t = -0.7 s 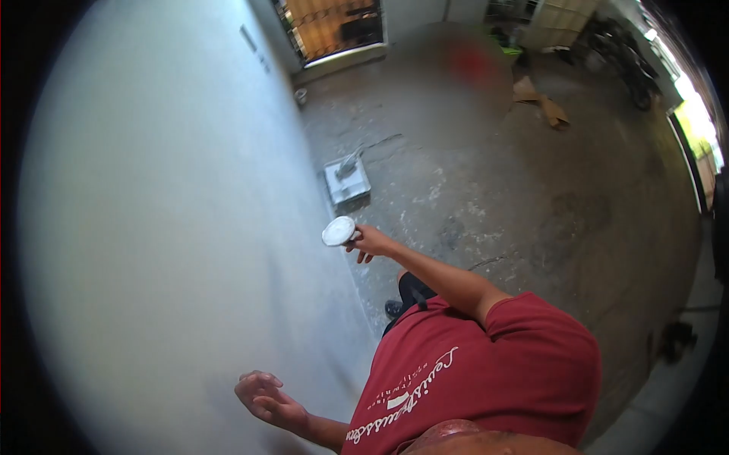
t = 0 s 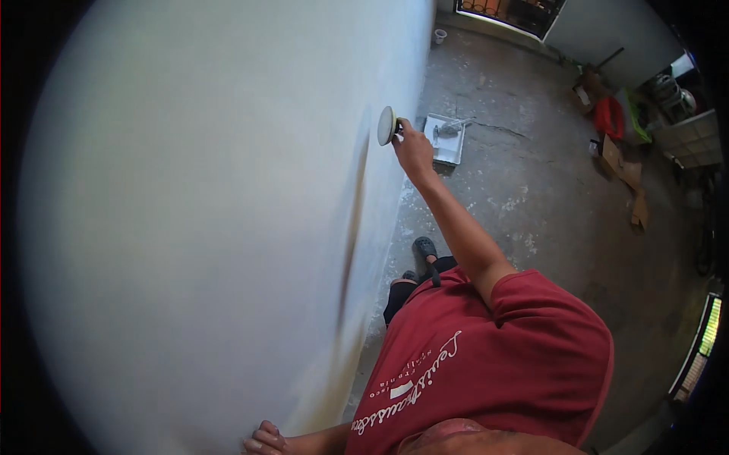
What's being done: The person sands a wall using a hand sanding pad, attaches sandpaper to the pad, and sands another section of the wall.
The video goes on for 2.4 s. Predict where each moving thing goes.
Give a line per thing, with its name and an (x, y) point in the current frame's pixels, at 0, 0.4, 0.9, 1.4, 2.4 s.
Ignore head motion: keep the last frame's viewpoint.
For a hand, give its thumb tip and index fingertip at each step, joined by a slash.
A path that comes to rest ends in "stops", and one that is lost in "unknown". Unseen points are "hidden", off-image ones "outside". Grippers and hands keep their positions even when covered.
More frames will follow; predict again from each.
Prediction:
round hand sanding pad: (387, 125) (358, 121) (361, 115) stops
left hand: outside/(247, 453) outside/(218, 441) outside/(223, 444) (337, 323)/(330, 305) outside
right hand: (391, 139)/(396, 122) (357, 139)/(373, 115) (356, 126)/(378, 113) (353, 135)/(378, 114) (354, 124)/(378, 113)

